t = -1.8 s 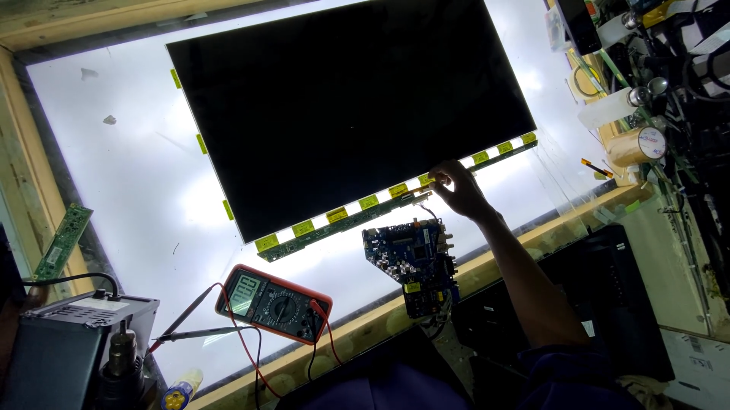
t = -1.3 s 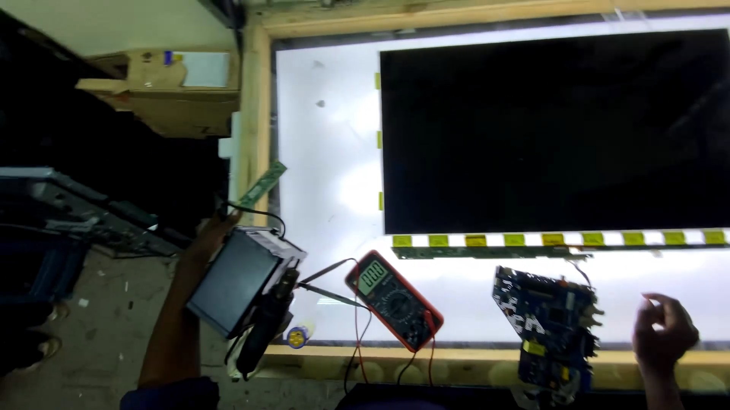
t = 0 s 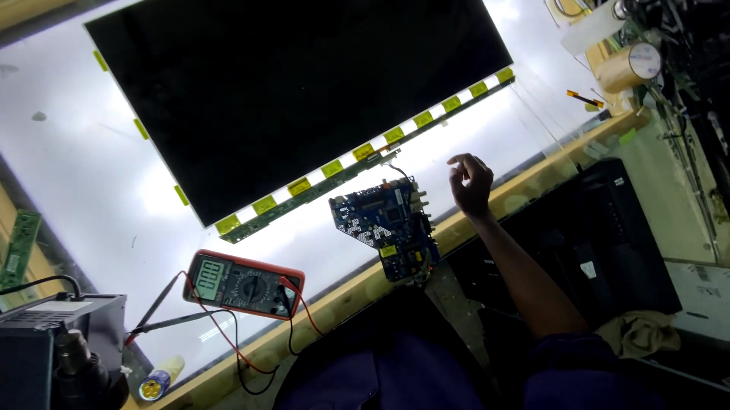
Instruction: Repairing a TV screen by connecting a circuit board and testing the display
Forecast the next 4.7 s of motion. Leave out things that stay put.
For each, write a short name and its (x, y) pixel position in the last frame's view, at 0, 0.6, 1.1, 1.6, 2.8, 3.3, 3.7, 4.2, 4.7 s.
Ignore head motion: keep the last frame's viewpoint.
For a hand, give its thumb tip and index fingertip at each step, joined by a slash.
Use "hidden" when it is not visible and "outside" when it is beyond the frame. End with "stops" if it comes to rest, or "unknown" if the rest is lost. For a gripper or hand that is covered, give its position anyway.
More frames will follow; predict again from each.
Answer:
left hand: (67, 300)/(58, 294) (304, 351)/(299, 348) (423, 287)/(414, 290) stops
right hand: (453, 170)/(448, 166) (457, 172)/(449, 174) (463, 183)/(460, 184) (462, 185)/(459, 187) stops

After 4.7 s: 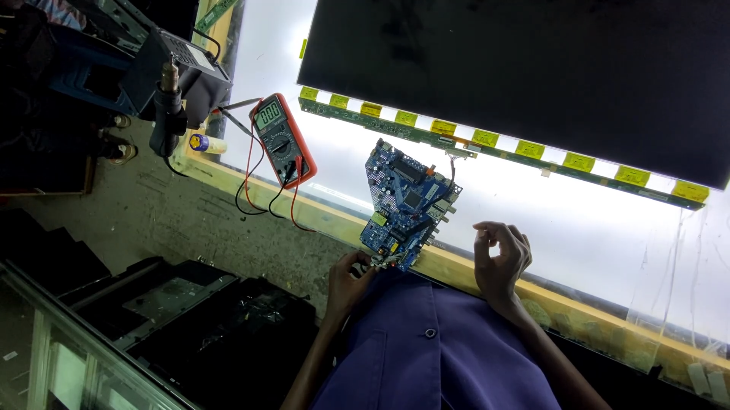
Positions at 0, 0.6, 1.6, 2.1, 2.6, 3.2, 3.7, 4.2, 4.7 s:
left hand: (379, 266)/(371, 263) (377, 267)/(370, 265) (377, 267)/(371, 264) (377, 268)/(371, 266) (377, 267)/(371, 267) (377, 268)/(371, 267) (376, 268)/(371, 268) (375, 266)/(371, 267) (350, 246)/(354, 253)

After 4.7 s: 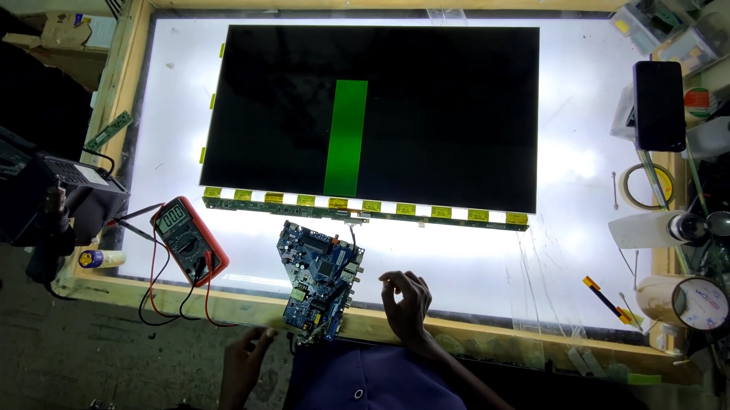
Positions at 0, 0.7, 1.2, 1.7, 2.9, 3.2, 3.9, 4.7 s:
left hand: (272, 329)/(278, 336) (258, 264)/(266, 284) (265, 260)/(272, 281) (266, 258)/(269, 283) (264, 255)/(266, 274) stops
right hand: (388, 283)/(381, 284) (386, 280)/(381, 279) (425, 236)/(423, 220) (415, 230)/(407, 214) (384, 237)/(376, 213) stops

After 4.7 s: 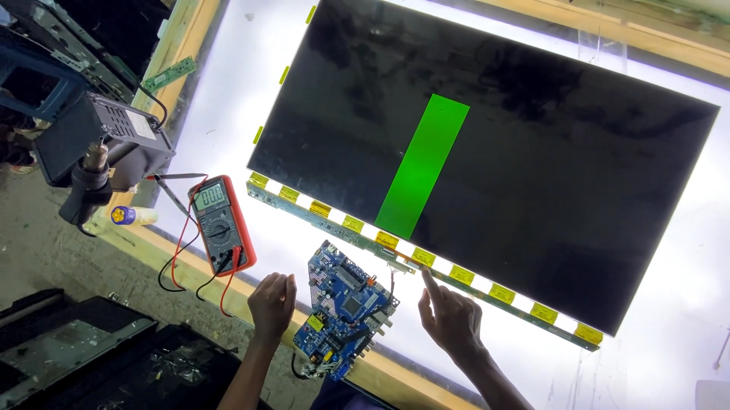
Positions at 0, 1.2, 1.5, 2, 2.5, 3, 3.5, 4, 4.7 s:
right hand: (426, 292)/(426, 272) (429, 290)/(425, 274) (410, 275)/(407, 259) (400, 261)/(398, 253) (396, 252)/(395, 247) (384, 239)/(387, 238) (387, 238)/(388, 240) (385, 231)/(390, 236) (382, 228)/(389, 233)

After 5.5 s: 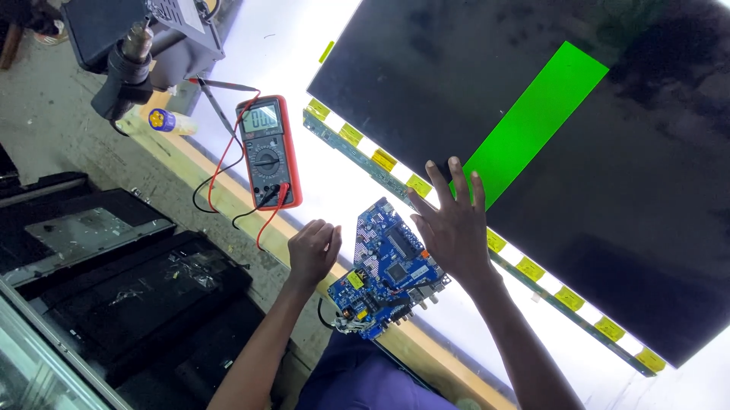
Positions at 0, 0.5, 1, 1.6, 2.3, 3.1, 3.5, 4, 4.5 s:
right hand: (414, 214)/(410, 195) (391, 203)/(388, 179) (376, 192)/(376, 166) (341, 172)/(343, 142) (315, 150)/(312, 108) (333, 157)/(337, 113) (439, 173)/(483, 138) (481, 284)/(518, 256) (526, 340)/(545, 319)

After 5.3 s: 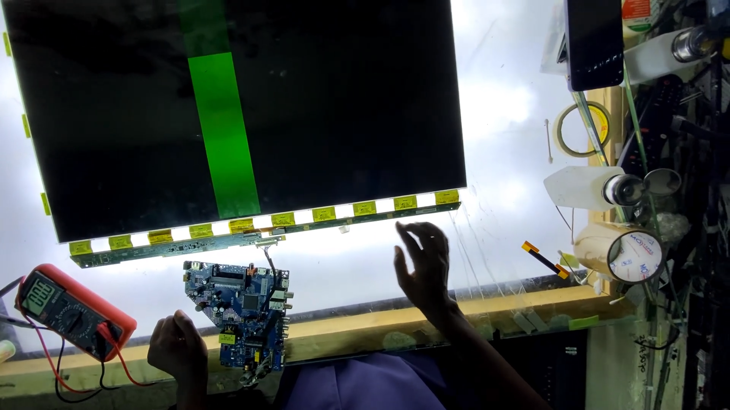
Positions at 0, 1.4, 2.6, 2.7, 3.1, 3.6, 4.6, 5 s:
left hand: (173, 311)/(187, 333) (170, 315)/(180, 340) (166, 313)/(175, 335) (165, 314)/(176, 336) (170, 305)/(182, 325) (241, 273)/(240, 250) (259, 256)/(254, 267) (250, 263)/(252, 263)
right hand: (398, 245)/(399, 224) (314, 254)/(307, 246) (274, 236)/(243, 242) (273, 237)/(242, 243) (273, 239)/(250, 243) (276, 238)/(247, 245) (369, 252)/(363, 239) (291, 266)/(270, 265)

